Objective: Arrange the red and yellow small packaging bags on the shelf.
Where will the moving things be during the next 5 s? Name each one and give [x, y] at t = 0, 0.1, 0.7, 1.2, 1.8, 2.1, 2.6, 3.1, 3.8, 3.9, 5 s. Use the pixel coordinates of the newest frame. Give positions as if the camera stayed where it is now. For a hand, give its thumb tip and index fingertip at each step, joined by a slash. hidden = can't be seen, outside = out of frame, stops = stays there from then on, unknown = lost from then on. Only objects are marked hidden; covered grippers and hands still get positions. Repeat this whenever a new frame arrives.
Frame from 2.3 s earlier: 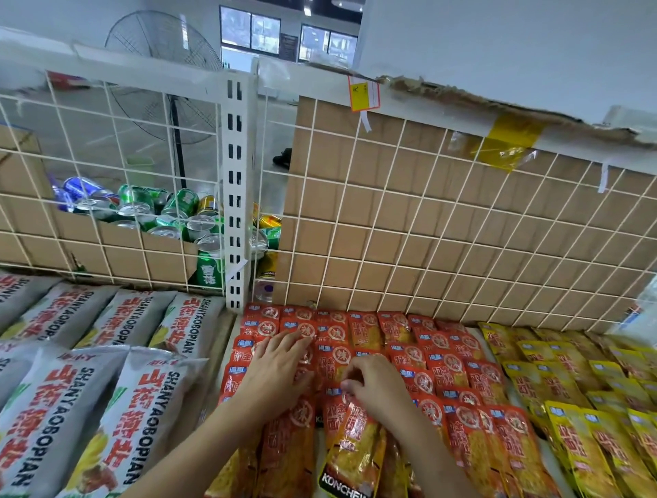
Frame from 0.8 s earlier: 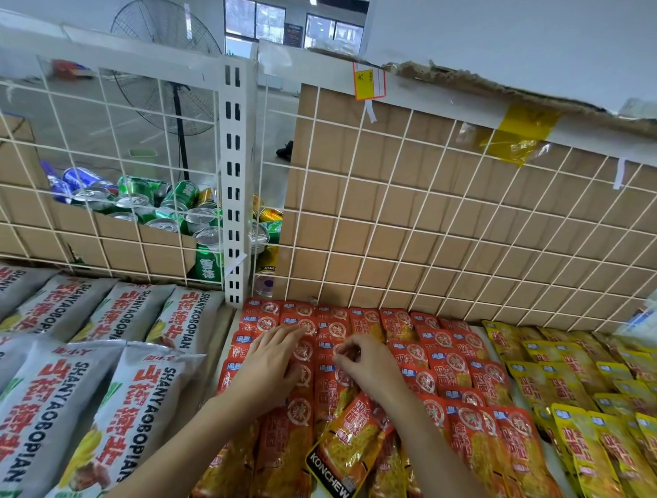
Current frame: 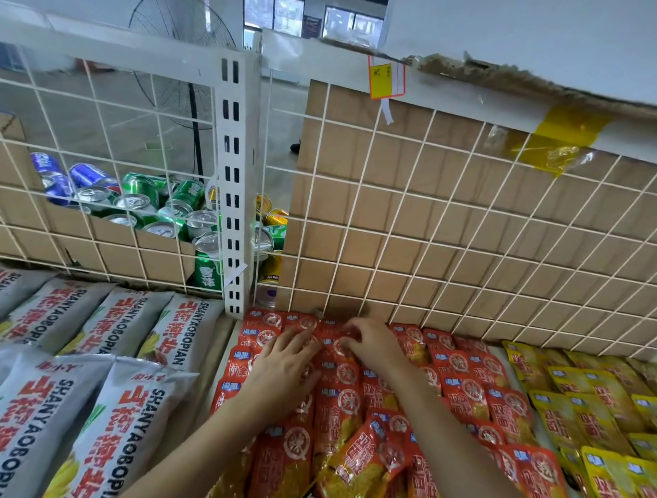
red and yellow KONCHEW snack bag: [361, 464] [361, 464] [361, 464] [361, 464] [361, 464] [361, 464] [361, 464] [354, 472] [340, 469] [339, 471] [333, 493]
left hand: [323, 371]/[326, 330] [323, 369]/[326, 330] [323, 358]/[324, 330] [336, 358]/[333, 346] [334, 349]/[333, 346] [335, 348]/[335, 346] [293, 338]/[298, 339] [357, 429]/[368, 401] [376, 425]/[384, 406] [365, 418]/[371, 401] outside/[344, 441]
right hand: [338, 334]/[340, 326] [338, 333]/[339, 328] [347, 331]/[347, 326] [341, 381]/[345, 378] [342, 382]/[345, 381] [343, 383]/[346, 381] [344, 376]/[349, 376] [390, 412]/[390, 398] [407, 426]/[405, 408] [399, 423]/[396, 406] [385, 429]/[380, 412]

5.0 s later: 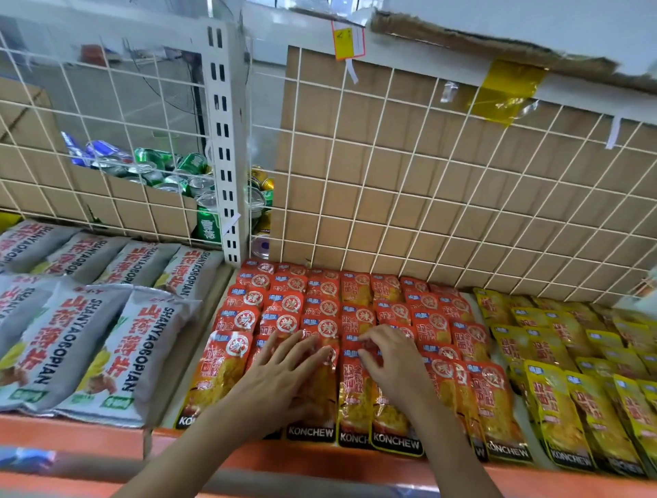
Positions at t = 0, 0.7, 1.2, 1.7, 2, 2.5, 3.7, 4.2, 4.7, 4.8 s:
red and yellow KONCHEW snack bag: [392, 407] [393, 404] [390, 403] [385, 404] [390, 397] [421, 391] [419, 395] stops
red and yellow KONCHEW snack bag: [354, 396] [354, 396] [354, 396] [358, 402] [365, 401] [360, 401] [357, 382] stops
left hand: [325, 404]/[323, 355] [324, 402]/[326, 357] [347, 356]/[350, 328] [394, 384]/[386, 338] [400, 382]/[396, 328] [387, 387]/[376, 365] [367, 312]/[371, 312] [358, 305]/[358, 293] [360, 296]/[359, 291] [360, 289]/[358, 285]
right hand: [356, 344]/[354, 334] [367, 341]/[366, 330] [390, 353]/[395, 340] [390, 352]/[393, 342] [401, 345]/[408, 347] [427, 344]/[428, 337] [419, 327]/[418, 324] [371, 347]/[373, 314] [366, 346]/[370, 308] [367, 343]/[368, 306]

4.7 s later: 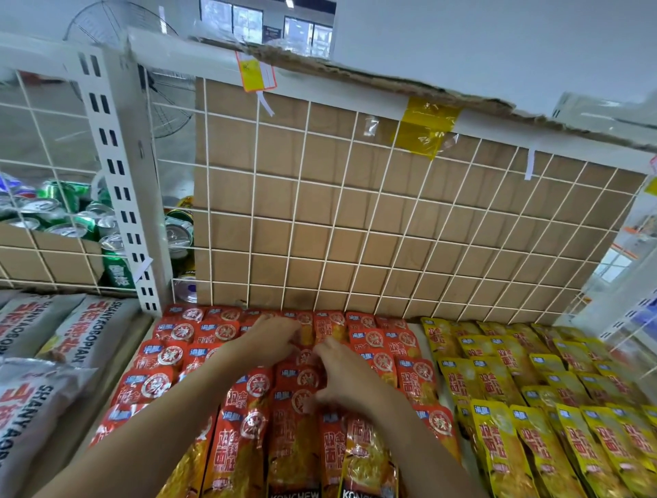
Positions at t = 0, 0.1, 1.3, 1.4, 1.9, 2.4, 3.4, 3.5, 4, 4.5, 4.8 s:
red and yellow KONCHEW snack bag: [294, 444] [294, 442] [294, 394] [295, 394] [294, 397] [293, 406] [290, 419] [290, 419] [289, 426] [288, 437] [278, 431]
left hand: [299, 340]/[299, 333] [299, 331]/[298, 326] [293, 315]/[301, 312] [291, 320]/[297, 315] [294, 337]/[296, 332] [290, 335]/[294, 336] [290, 346]/[290, 341] [287, 345]/[288, 342] [286, 347]/[293, 344] [280, 343]/[286, 338] [287, 356]/[293, 354]
right hand: [302, 401]/[309, 354] [303, 398]/[306, 352] [298, 359]/[298, 329] [298, 354]/[305, 332] [297, 358]/[303, 343] [300, 362]/[305, 353] [301, 365]/[305, 361] [303, 366]/[307, 361] [300, 372]/[305, 366] [301, 377]/[307, 371] [316, 356]/[321, 353]

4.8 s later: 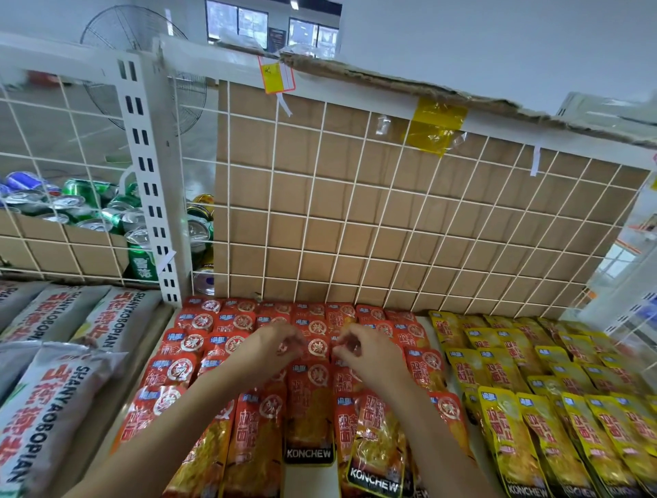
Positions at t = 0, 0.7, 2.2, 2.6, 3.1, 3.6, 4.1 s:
red and yellow KONCHEW snack bag: [377, 439] [377, 436] [313, 448] [306, 438] stops
red and yellow KONCHEW snack bag: hidden hidden [397, 443] [385, 440] [381, 445] [389, 443] [410, 442]
left hand: [303, 344]/[308, 342] [295, 374]/[302, 357] [276, 422]/[271, 401] [281, 412]/[276, 397] [327, 409]/[314, 396] [356, 428]/[341, 402] [367, 437]/[345, 412]
right hand: [331, 343]/[335, 341] [376, 397]/[385, 372] [300, 391]/[304, 366] [363, 392]/[362, 380] [359, 438]/[357, 369] [363, 435]/[359, 376] [390, 441]/[372, 379]

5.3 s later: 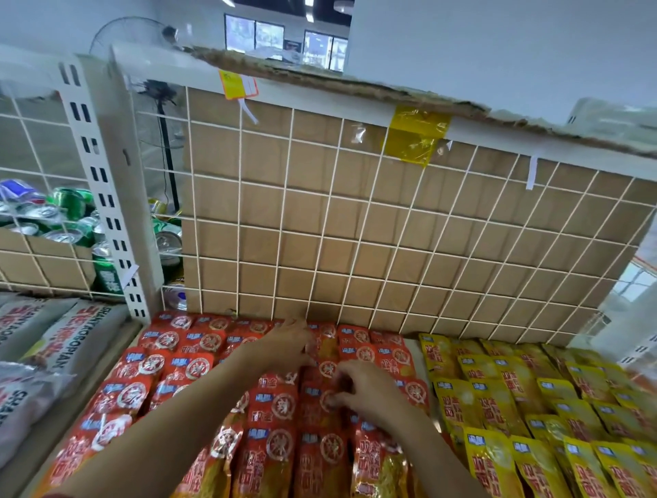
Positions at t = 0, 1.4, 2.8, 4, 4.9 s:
red and yellow KONCHEW snack bag: [378, 465] [378, 465] [378, 465] [375, 483] [377, 480]
red and yellow KONCHEW snack bag: [320, 470] [320, 470] [320, 470] [318, 485] [319, 437]
left hand: [315, 358]/[311, 347] [311, 333]/[317, 335] [319, 375]/[326, 367] [329, 456]/[325, 402] [330, 409]/[333, 374]
right hand: [324, 393]/[330, 383] [324, 369]/[324, 363] [352, 377]/[352, 371] [365, 440]/[372, 411] [374, 425]/[376, 414]

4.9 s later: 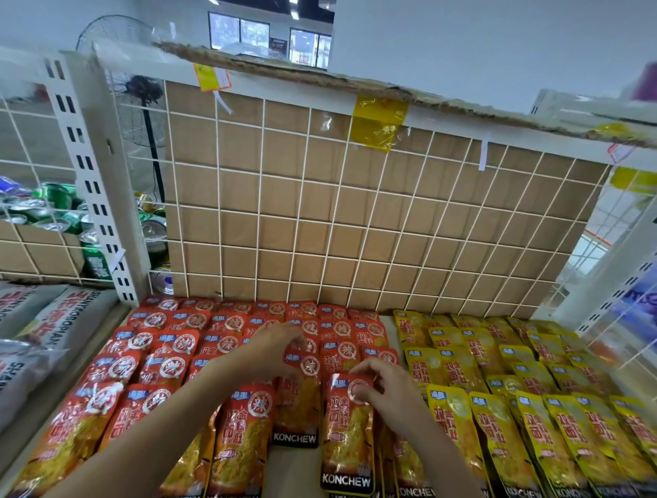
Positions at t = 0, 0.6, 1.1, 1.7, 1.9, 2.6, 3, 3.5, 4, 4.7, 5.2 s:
red and yellow KONCHEW snack bag: [348, 431] [297, 442] [295, 444] [295, 447] stops
red and yellow KONCHEW snack bag: [298, 399] [300, 375] [296, 375] [296, 375] hidden hidden hidden hidden hidden hidden hidden
left hand: [307, 375]/[311, 345] [296, 351]/[302, 340] [281, 350]/[296, 339] [281, 350]/[297, 339] [272, 354]/[284, 335] [263, 406]/[266, 350] [274, 408]/[277, 344] [293, 387]/[284, 334] [321, 371]/[304, 325] [321, 369]/[318, 330] [318, 369]/[318, 333]
right hand: [346, 385]/[347, 374] [298, 385]/[301, 376] [297, 390]/[303, 383] [295, 390]/[302, 381] [298, 373]/[303, 367] [285, 400]/[297, 349] [284, 399]/[297, 352] [298, 369]/[312, 331] [300, 321]/[298, 314] [291, 314]/[295, 315] [294, 313]/[297, 319]

